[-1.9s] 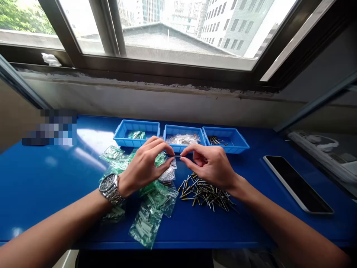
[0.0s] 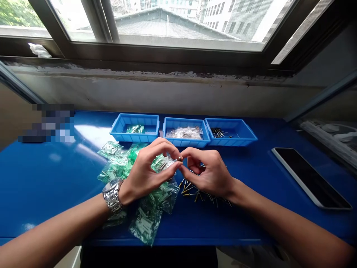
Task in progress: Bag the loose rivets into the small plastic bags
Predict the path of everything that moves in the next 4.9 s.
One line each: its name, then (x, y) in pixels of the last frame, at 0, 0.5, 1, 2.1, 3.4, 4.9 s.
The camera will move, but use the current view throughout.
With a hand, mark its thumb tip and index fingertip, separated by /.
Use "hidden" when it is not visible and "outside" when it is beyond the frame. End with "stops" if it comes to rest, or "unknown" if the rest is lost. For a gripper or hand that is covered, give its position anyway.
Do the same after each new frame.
metal rivet with brass-colored head: hidden hidden hidden hidden (206, 161) (179, 154)
left hand: (181, 162)/(181, 161) (182, 159)/(179, 157) (182, 161)/(181, 159) (186, 167)/(184, 166) (175, 154)/(181, 150) (179, 156)/(178, 154)
right hand: (177, 168)/(178, 164) (185, 160)/(187, 159) (186, 161)/(188, 161) (183, 167)/(185, 165) (209, 161)/(203, 160) (184, 158)/(184, 157)

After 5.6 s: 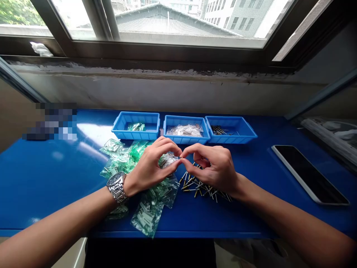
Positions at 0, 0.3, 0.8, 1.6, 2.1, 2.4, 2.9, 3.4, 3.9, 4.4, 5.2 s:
metal rivet with brass-colored head: (180, 158) (180, 153) (180, 152) (179, 153) (182, 156) (182, 155) (180, 153) (183, 157) (212, 125) hidden hidden
metal rivet with brass-colored head: hidden hidden hidden hidden hidden hidden hidden hidden (214, 156) (214, 157) (188, 150)
left hand: (182, 159)/(182, 158) (179, 153)/(179, 152) (180, 154)/(179, 152) (181, 155)/(180, 154) (183, 158)/(182, 156) (182, 157)/(181, 156) (181, 155)/(180, 153) (183, 159)/(182, 158) (178, 152)/(182, 143) (178, 154)/(184, 149) (179, 152)/(182, 143)
right hand: (183, 160)/(183, 158) (183, 156)/(184, 156) (185, 155)/(186, 155) (180, 160)/(181, 158) (184, 158)/(185, 157) (185, 157)/(186, 157) (183, 157)/(183, 156) (186, 158)/(186, 158) (213, 133)/(214, 133) (209, 151)/(212, 153) (195, 154)/(196, 154)

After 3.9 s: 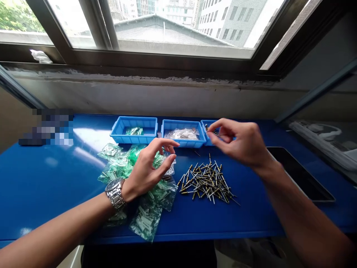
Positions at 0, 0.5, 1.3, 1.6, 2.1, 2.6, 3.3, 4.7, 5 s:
metal rivet with brass-colored head: (210, 159) (210, 159) (185, 153) (182, 158) (181, 159) (182, 165) (180, 161) (182, 165) (181, 161)
left hand: (175, 155)/(179, 146) (175, 157)/(181, 152) (177, 155)/(179, 146) (180, 161)/(180, 157) (180, 160)/(180, 158) (183, 166)/(182, 165) (180, 161)/(180, 160) (182, 166)/(182, 164) (180, 163)/(180, 162)
right hand: (208, 136)/(209, 136) (205, 154)/(208, 155) (192, 157)/(193, 156) (186, 162)/(186, 160) (186, 163)/(185, 161) (185, 167)/(184, 163) (183, 164)/(182, 161) (184, 166)/(185, 166) (185, 164)/(186, 163)

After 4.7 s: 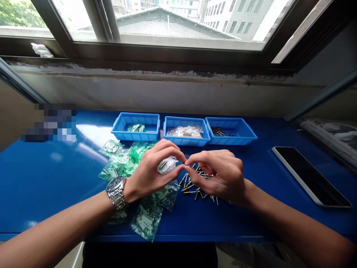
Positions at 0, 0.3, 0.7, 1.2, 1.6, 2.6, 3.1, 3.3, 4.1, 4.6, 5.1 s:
metal rivet with brass-colored head: (185, 165) (184, 161) (183, 160) (185, 165) (186, 154) hidden hidden hidden hidden hidden hidden
left hand: (185, 165)/(185, 163) (183, 162)/(183, 161) (183, 162)/(183, 159) (186, 166)/(185, 163) (182, 158)/(183, 152) (178, 156)/(184, 156) (177, 157)/(184, 158) (178, 157)/(185, 158) (178, 155)/(184, 156) (178, 155)/(183, 156) (180, 157)/(185, 156)
right hand: (186, 166)/(187, 165) (187, 163)/(189, 163) (184, 163)/(185, 162) (187, 166)/(189, 165) (190, 157)/(191, 156) (193, 172)/(191, 173) (193, 167)/(190, 165) (194, 162)/(193, 162) (185, 171)/(184, 166) (183, 166)/(180, 162) (189, 161)/(189, 159)

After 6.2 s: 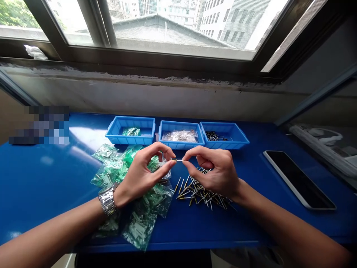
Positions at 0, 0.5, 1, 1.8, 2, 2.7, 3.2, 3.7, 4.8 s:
left hand: (178, 162)/(176, 159) (176, 164)/(176, 162) (177, 165)/(177, 164) (176, 166)/(177, 163) (175, 163)/(176, 161) (175, 165)/(177, 161) (176, 162)/(176, 160) (175, 163)/(177, 160) (171, 157)/(177, 156)
right hand: (185, 163)/(186, 164) (182, 165)/(182, 165) (183, 165)/(183, 164) (177, 168)/(176, 165) (183, 164)/(182, 163) (180, 166)/(179, 164) (182, 164)/(182, 163) (180, 165)/(180, 165) (183, 180)/(183, 183)

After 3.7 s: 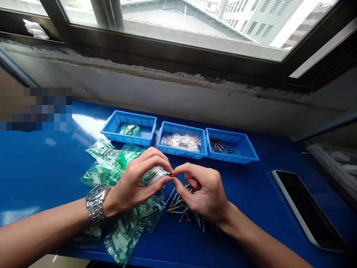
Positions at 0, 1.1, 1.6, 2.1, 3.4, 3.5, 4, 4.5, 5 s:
metal rivet with brass-colored head: hidden (168, 199) (173, 197) (169, 193) (173, 175) stops
left hand: (170, 174)/(172, 172) (166, 167)/(173, 167) (166, 168)/(173, 168) (167, 168)/(173, 168) (171, 175)/(174, 173) stops
right hand: (175, 177)/(174, 177) (177, 190)/(177, 192) (178, 191)/(181, 191) (179, 190)/(183, 191) (178, 178)/(177, 177) (177, 178)/(177, 178) (179, 179)/(179, 178) (177, 179)/(177, 177) (179, 180)/(179, 179)

